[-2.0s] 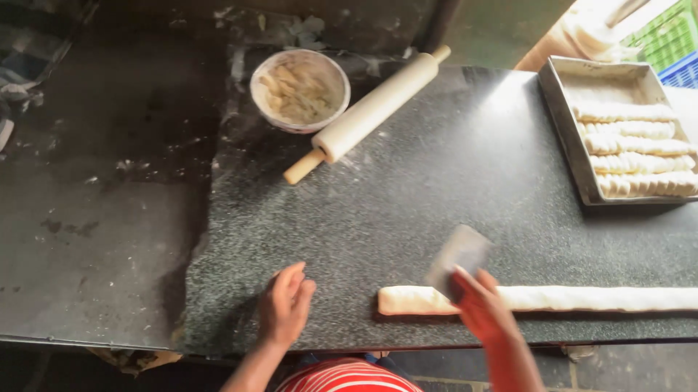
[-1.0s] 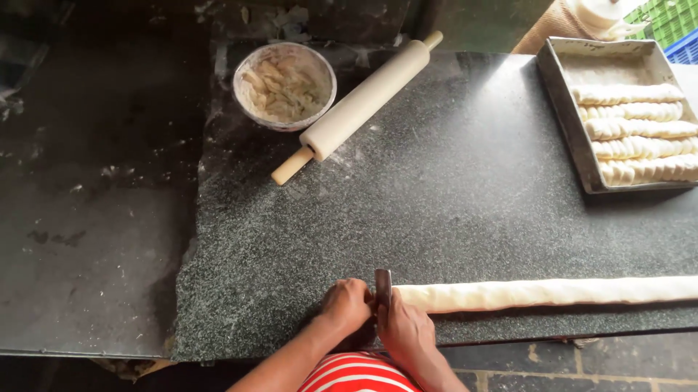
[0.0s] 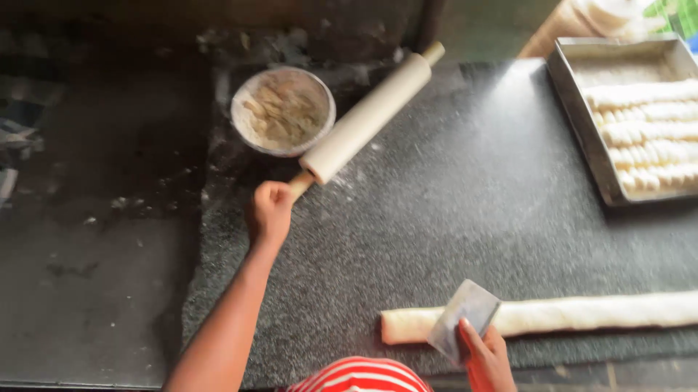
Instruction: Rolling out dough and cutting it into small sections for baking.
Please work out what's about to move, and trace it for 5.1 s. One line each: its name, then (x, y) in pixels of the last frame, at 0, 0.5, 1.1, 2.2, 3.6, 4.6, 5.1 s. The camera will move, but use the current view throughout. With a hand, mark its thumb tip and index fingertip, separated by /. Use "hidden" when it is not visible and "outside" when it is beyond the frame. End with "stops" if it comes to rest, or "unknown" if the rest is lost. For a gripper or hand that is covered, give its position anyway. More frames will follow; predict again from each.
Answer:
metal dough scraper: (464, 319) (399, 313) (401, 324) (430, 278) (477, 281) (503, 276) (532, 309)
left hand: (293, 191)/(290, 193) (386, 345)/(384, 312) (388, 349)/(388, 319) (407, 350)/(408, 313) (461, 353)/(458, 315) (499, 352)/(495, 315) (522, 350)/(518, 308)
right hand: (464, 322)/(459, 316) (395, 322)/(403, 317) (401, 337)/(403, 320) (426, 289)/(431, 279) (474, 292)/(478, 292) (505, 289)/(509, 287) (531, 304)/(530, 301)

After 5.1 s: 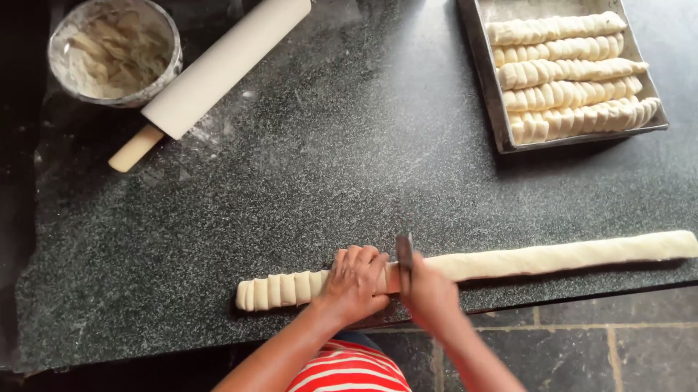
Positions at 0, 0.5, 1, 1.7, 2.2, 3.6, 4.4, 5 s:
metal dough scraper: (405, 257) (409, 227) (437, 230) (450, 241) (468, 266) (450, 236) (488, 221) (490, 252)
left hand: (385, 298)/(385, 258) (402, 298)/(400, 265) (420, 294)/(419, 256) (442, 288)/(441, 257) (449, 284)/(450, 238) (445, 275)/(443, 267) (465, 285)/(464, 257) (484, 292)/(485, 252)
right hand: (401, 252)/(406, 248) (410, 241)/(417, 239) (434, 241)/(439, 239) (452, 252)/(459, 250) (467, 273)/(469, 267) (453, 250)/(463, 239) (485, 226)/(490, 219) (491, 257)/(497, 251)

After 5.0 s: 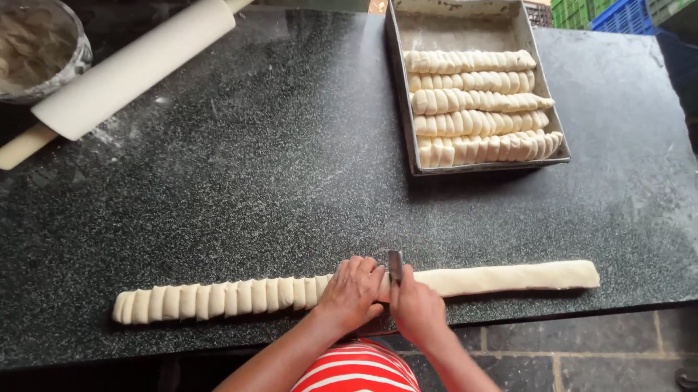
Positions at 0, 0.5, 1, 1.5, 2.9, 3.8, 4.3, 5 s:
metal dough scraper: (395, 269) (408, 232) (443, 252) (447, 251) (486, 245) (526, 238) (542, 264) (534, 226)
left hand: (379, 308)/(381, 267) (395, 305)/(396, 275) (421, 304)/(423, 267) (446, 304)/(445, 272) (488, 300)/(488, 265) (509, 298)/(511, 262) (516, 296)/(519, 261) (528, 298)/(525, 265)
right hand: (394, 274)/(403, 268) (406, 253)/(415, 246) (438, 262)/(440, 247) (449, 260)/(455, 259) (489, 251)/(491, 252) (525, 246)/(526, 244) (546, 262)/(545, 257) (536, 235)/(533, 235)

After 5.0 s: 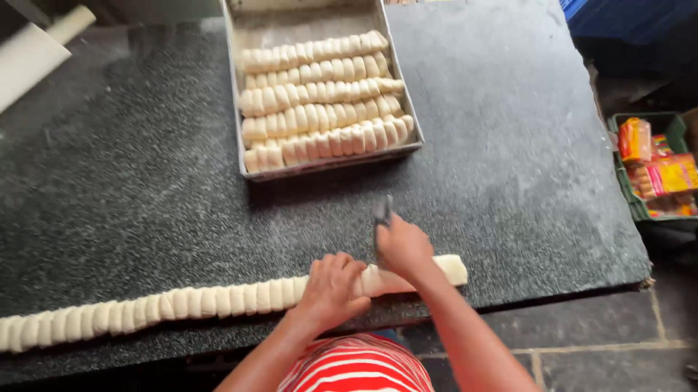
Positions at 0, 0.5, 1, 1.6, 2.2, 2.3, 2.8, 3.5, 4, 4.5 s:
metal dough scraper: (384, 220) (402, 222) (412, 245) (414, 222) (432, 248) (429, 255) (442, 256) (475, 272) (448, 266) (466, 221)
left hand: (363, 298)/(362, 263) (378, 300)/(379, 264) (391, 294)/(392, 256) (405, 296)/(406, 258) (416, 290)/(417, 253) (423, 286)/(420, 254) (429, 289)/(431, 256) (446, 288)/(440, 256) (435, 292)/(435, 259) (447, 290)/(437, 257)
right hand: (381, 230)/(387, 229) (400, 233)/(405, 234) (409, 247)/(414, 242) (418, 239)/(423, 238) (430, 254)/(436, 250) (428, 263)/(436, 260) (438, 268)/(447, 268) (473, 274)/(476, 270) (448, 282)/(454, 279) (466, 229)/(467, 232)

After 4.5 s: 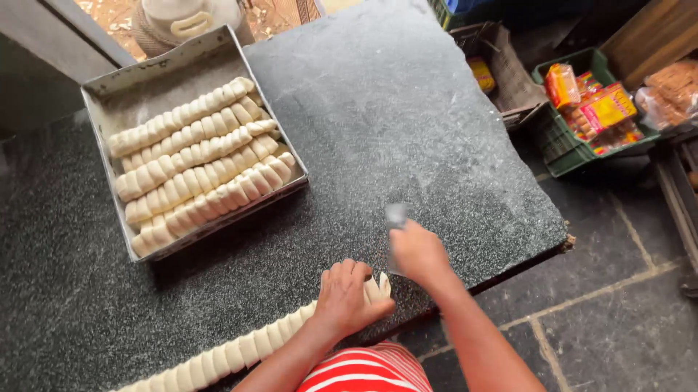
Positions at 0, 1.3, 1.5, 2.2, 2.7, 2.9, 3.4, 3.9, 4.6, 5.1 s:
metal dough scraper: (396, 226) hidden hidden (386, 214) stops
sliced dough section: hidden hidden hidden hidden hidden (268, 260) (179, 150) stops
sliced dough section: hidden hidden hidden hidden hidden hidden hidden hidden (148, 344) (146, 312)
left hand: (387, 304)/(370, 273) outside (37, 234)/(29, 229) (280, 307)/(259, 280) (261, 323)/(233, 295) (250, 276)/(223, 269) (110, 208)/(74, 189) (91, 387)/(52, 369) outside/(55, 358) (91, 343)/(81, 327)

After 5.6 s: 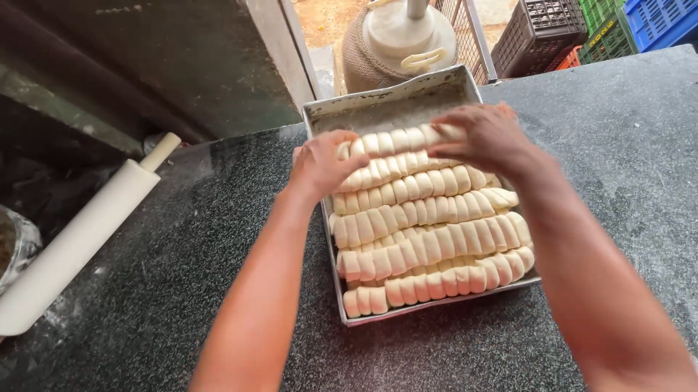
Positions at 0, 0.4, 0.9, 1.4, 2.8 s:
long dough log: outside outside outside outside (377, 391)
left hand: (368, 165)/(352, 140) (244, 360)/(232, 346) outside outside outside
right hand: (429, 162)/(436, 122) (435, 353)/(441, 344) outside outside outside

